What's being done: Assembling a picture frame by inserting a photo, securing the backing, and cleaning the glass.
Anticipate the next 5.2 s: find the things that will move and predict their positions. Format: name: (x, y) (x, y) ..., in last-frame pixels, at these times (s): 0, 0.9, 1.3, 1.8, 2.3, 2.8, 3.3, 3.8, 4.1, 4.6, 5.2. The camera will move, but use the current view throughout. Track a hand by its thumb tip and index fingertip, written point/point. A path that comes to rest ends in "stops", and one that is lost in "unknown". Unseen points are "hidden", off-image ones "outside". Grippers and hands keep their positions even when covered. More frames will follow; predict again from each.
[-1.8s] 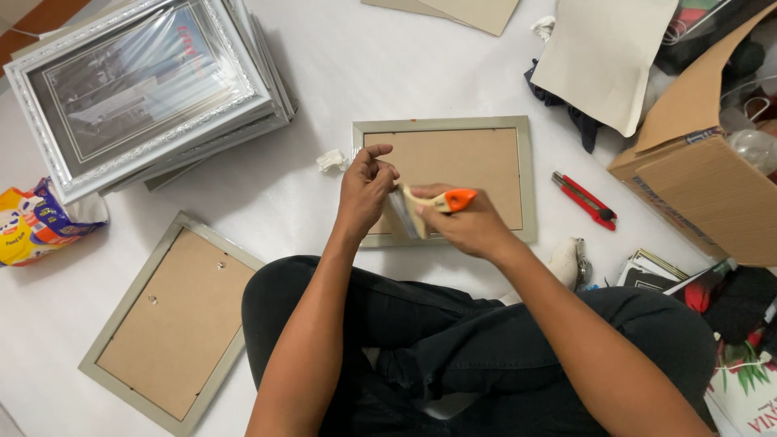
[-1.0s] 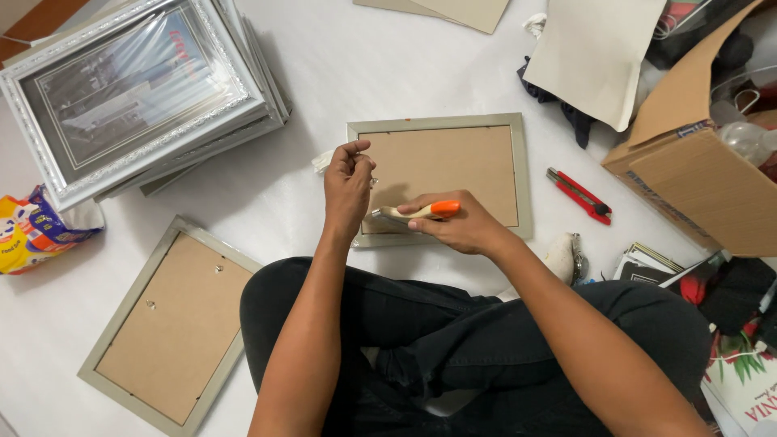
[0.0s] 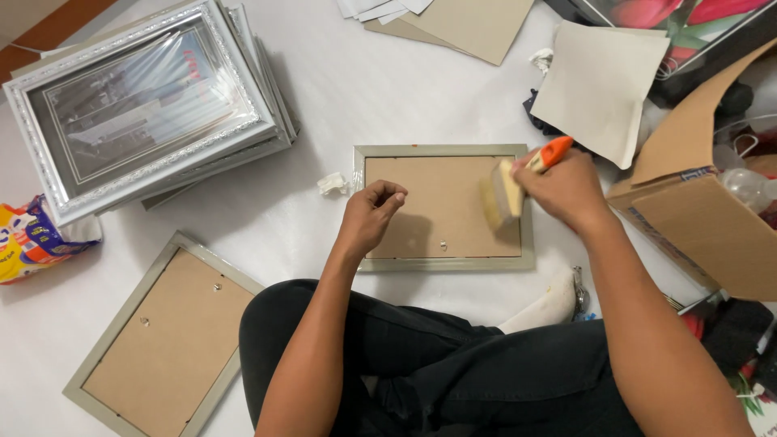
paintbrush with orange-tipped handle: (520, 177) (456, 192) (410, 165) (439, 212) (441, 254) (440, 252) (434, 256) (452, 205) (463, 200) (457, 189) (482, 174)
left hand: (401, 199)/(404, 195) (361, 157)/(390, 197) (343, 153)/(364, 189) (383, 161)/(393, 197) (419, 189)/(411, 221) (420, 193)/(413, 224) (417, 188)/(412, 218) (411, 183)/(412, 200) (402, 174)/(425, 201) (387, 164)/(425, 193) (342, 146)/(380, 169)
right hand: (518, 179)/(518, 170) (457, 189)/(454, 180) (419, 162)/(417, 155) (409, 244)/(410, 250) (424, 293)/(424, 289) (421, 289)/(424, 283) (409, 299)/(418, 289) (456, 185)/(448, 190) (468, 179)/(466, 188) (469, 188)/(465, 178) (499, 169)/(502, 166)

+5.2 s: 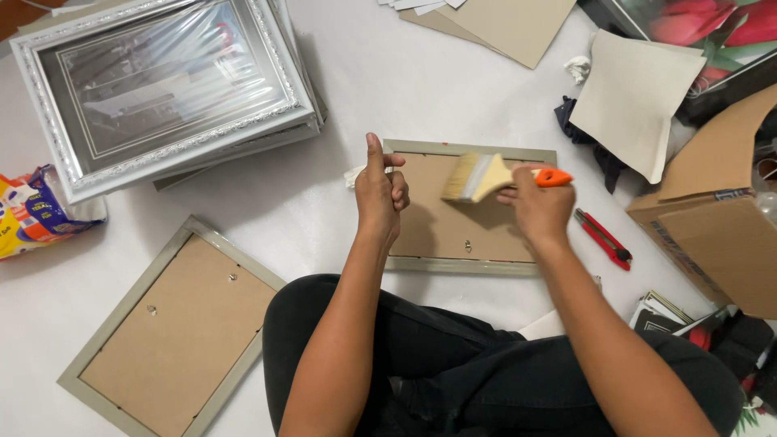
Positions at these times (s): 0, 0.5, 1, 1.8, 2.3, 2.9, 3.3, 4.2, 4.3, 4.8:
paintbrush with orange-tipped handle: (500, 177) (533, 175) (562, 215) (509, 234) (598, 197) (627, 251) (592, 263) (628, 257) (629, 242) (599, 221)
left hand: (365, 138)/(399, 165) (378, 144)/(407, 168) (422, 172)/(430, 184) (425, 176)/(426, 208) (403, 214)/(422, 211) (366, 182)/(380, 172) (358, 166)/(364, 157) (363, 177)/(359, 171) (360, 186)/(361, 174) (397, 182)/(387, 166)
right hand: (518, 173)/(519, 170) (546, 164)/(543, 159) (571, 208)/(571, 206) (527, 218)/(524, 208) (593, 203)/(580, 194) (547, 260)/(566, 252) (589, 231)/(595, 228) (592, 254)/(587, 236) (597, 243)/(599, 225) (591, 204)/(606, 207)

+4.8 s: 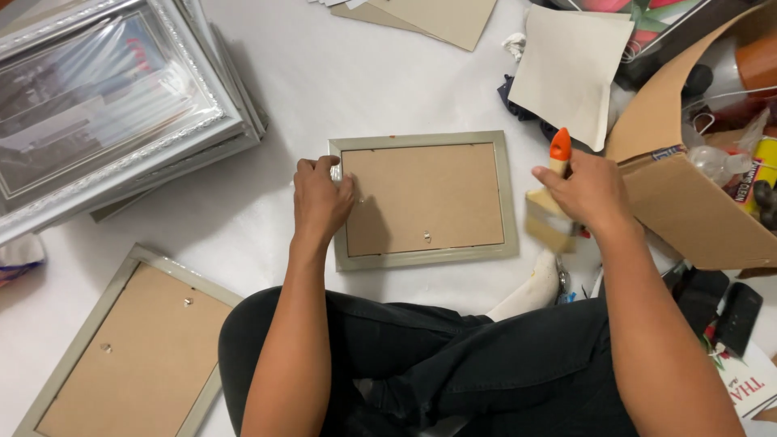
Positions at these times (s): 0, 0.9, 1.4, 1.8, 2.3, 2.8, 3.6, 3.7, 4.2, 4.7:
paintbrush with orange-tipped handle: (554, 194) (509, 190) (503, 249) (344, 282) (339, 168) (482, 154) (540, 202) (544, 212) (586, 225) (580, 227)
left hand: (346, 178)/(335, 163) (353, 173)/(343, 167) (328, 169)/(332, 149) (323, 160)/(324, 147) (332, 158)/(330, 147) (336, 166)/(334, 157) (335, 178)/(305, 158) (339, 182)/(310, 160) (345, 189)/(324, 166) (347, 189)/(321, 183)
right hand: (543, 178)/(559, 180) (522, 204)/(518, 187) (500, 253)/(505, 243) (369, 282)/(365, 267) (375, 161)/(366, 151) (511, 147)/(507, 138) (523, 197)/(521, 201) (531, 202)/(531, 201) (545, 221)/(553, 207) (510, 204)/(519, 197)

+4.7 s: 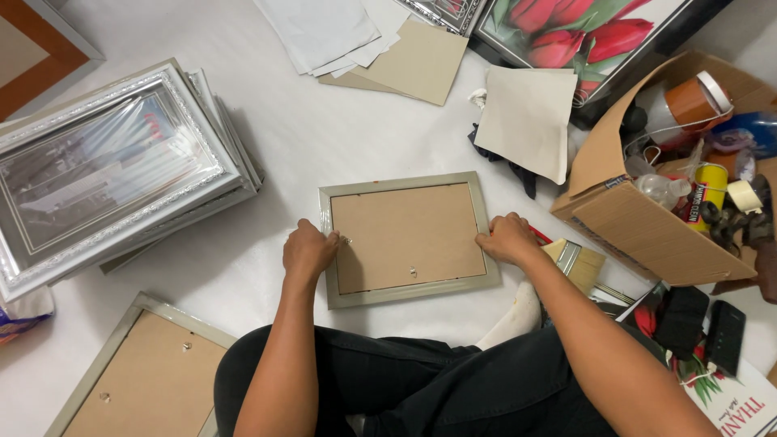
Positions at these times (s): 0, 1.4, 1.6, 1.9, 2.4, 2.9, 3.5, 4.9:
silver picture frame with Capitol night photo: (408, 238) (391, 173) (382, 160) (384, 143) (355, 187) (348, 219) (373, 168) (413, 225)
dark cleaning cloth: (504, 158) (504, 158) (504, 158) (496, 140) (490, 165) (480, 209) (462, 183) (494, 212)
photo print sheets with off-white backs: (526, 120) (526, 120) (526, 120) (517, 90) (509, 115) stops
left hand: (334, 234)/(311, 232) (423, 181)/(373, 138) (405, 183)/(372, 130) (407, 178)/(376, 127) (351, 217)/(346, 211) (290, 231)/(290, 233) (327, 215)/(333, 211) (341, 255)/(330, 254)
right hand: (482, 238)/(490, 232) (438, 191)/(417, 192) (472, 193)/(471, 182) (507, 160)/(519, 137) (501, 164)/(510, 168) (504, 184)/(506, 188) (459, 178)/(468, 172) (483, 169)/(496, 155)

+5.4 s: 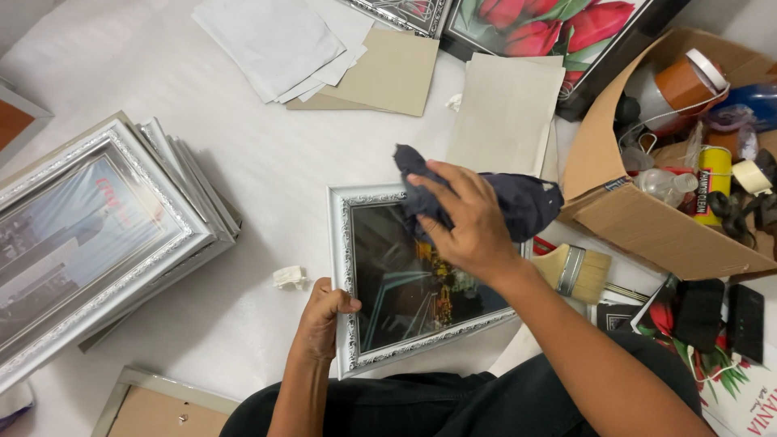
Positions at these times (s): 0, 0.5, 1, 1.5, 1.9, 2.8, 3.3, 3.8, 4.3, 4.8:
silver picture frame with Capitol night photo: (431, 273) (420, 254) (415, 252) (349, 204) (335, 181) (347, 194) (442, 247) (417, 234) (364, 219) (355, 207)
dark cleaning cloth: (480, 200) (517, 163) (514, 170) (477, 210) (421, 254) (310, 313) (418, 245) (339, 277) (396, 240) (439, 175)
left hand: (349, 304)/(342, 289) (320, 300)/(326, 279) (313, 286)/(324, 267) (291, 271)/(298, 252) (310, 269)/(310, 250) (294, 244)/(322, 234) (382, 284)/(383, 280) (368, 281)/(369, 267) (325, 269)/(324, 259) (310, 278)/(313, 267)
right hand: (424, 217)/(416, 179) (512, 166)/(513, 153) (508, 176)/(505, 161) (461, 205)/(468, 190) (419, 232)/(424, 205) (358, 325)/(337, 302) (420, 206)/(403, 174) (366, 283)/(343, 253) (404, 234)/(399, 202) (455, 191)/(462, 155)

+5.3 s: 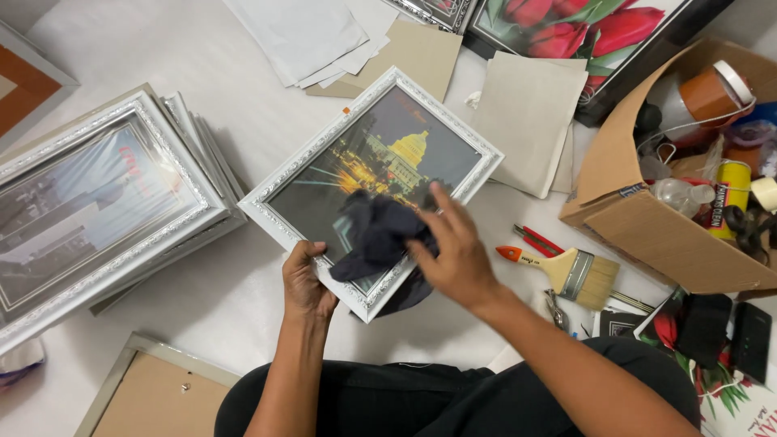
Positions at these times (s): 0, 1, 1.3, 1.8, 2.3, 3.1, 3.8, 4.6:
silver picture frame with Capitol night photo: (371, 189) (367, 180) (379, 196) (418, 252) (456, 260) (376, 203) (426, 225) (440, 247)
dark cleaning cloth: (382, 243) (369, 287) (487, 175) (557, 141) (422, 190) (362, 274) (437, 164) (480, 193)
left hand: (317, 253)/(322, 246) (311, 247)/(317, 240) (310, 257)/(319, 245) (318, 288)/(327, 252) (394, 290)/(395, 279) (328, 234)/(343, 235) (349, 255)/(363, 246) (392, 284)/(388, 279)
right hand: (410, 243)/(418, 213) (376, 316)/(369, 284) (493, 193)/(507, 169) (552, 152)/(567, 129) (411, 232)/(401, 201) (381, 300)/(365, 284) (434, 211)/(423, 177) (473, 184)/(462, 155)

